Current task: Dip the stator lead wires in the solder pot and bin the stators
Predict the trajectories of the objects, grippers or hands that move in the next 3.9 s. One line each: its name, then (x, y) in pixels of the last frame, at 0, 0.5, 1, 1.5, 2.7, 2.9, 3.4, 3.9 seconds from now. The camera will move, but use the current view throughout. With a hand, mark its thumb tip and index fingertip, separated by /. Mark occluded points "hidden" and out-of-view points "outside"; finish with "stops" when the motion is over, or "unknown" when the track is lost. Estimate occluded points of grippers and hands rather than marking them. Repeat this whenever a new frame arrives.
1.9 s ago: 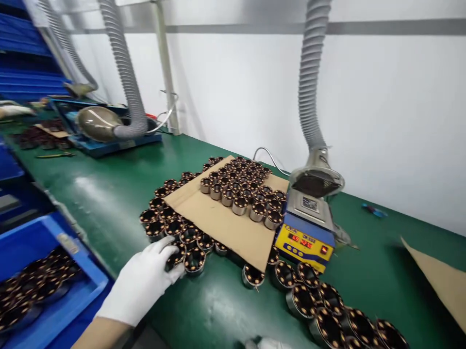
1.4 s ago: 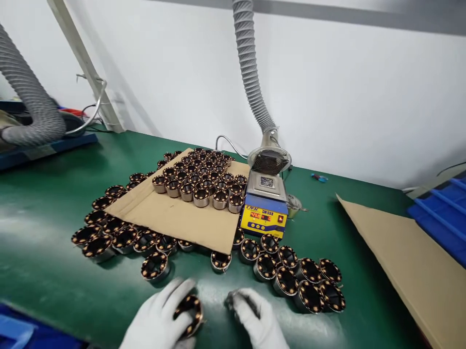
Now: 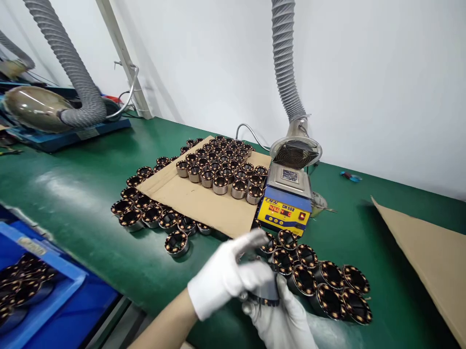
copper-wound ring stator: (264, 286) (276, 285) (273, 290) (268, 291) (282, 298) (282, 300) (284, 301) (286, 308)
left hand: (271, 267)/(269, 237) (268, 322)/(272, 245) (268, 256)/(263, 234) (270, 246)/(273, 245) (253, 257)/(258, 250) (260, 260)/(263, 246) (266, 256)/(265, 245) (274, 278)/(273, 249)
right hand: (278, 276)/(258, 269) (298, 273)/(268, 268) (285, 279)/(256, 279) (248, 289)/(269, 277) (250, 300)/(280, 284) (250, 303)/(279, 286) (250, 302)/(278, 281) (251, 299)/(279, 277)

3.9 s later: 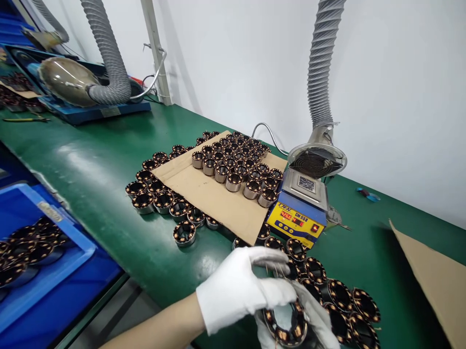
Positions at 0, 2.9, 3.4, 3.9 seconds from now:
copper-wound ring stator: (285, 318) (337, 173) (332, 207) (332, 231)
right hand: (256, 304)/(290, 288) (337, 158)/(338, 161) (317, 206)/(339, 185) (316, 230)/(337, 208)

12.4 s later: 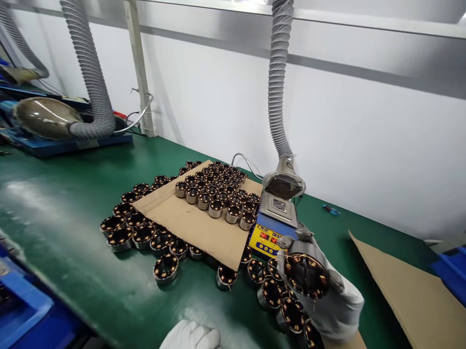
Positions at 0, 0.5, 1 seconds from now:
copper-wound ring stator: (307, 271) (270, 295) hidden
right hand: (337, 270)/(304, 236) (269, 306)/(265, 308) unknown

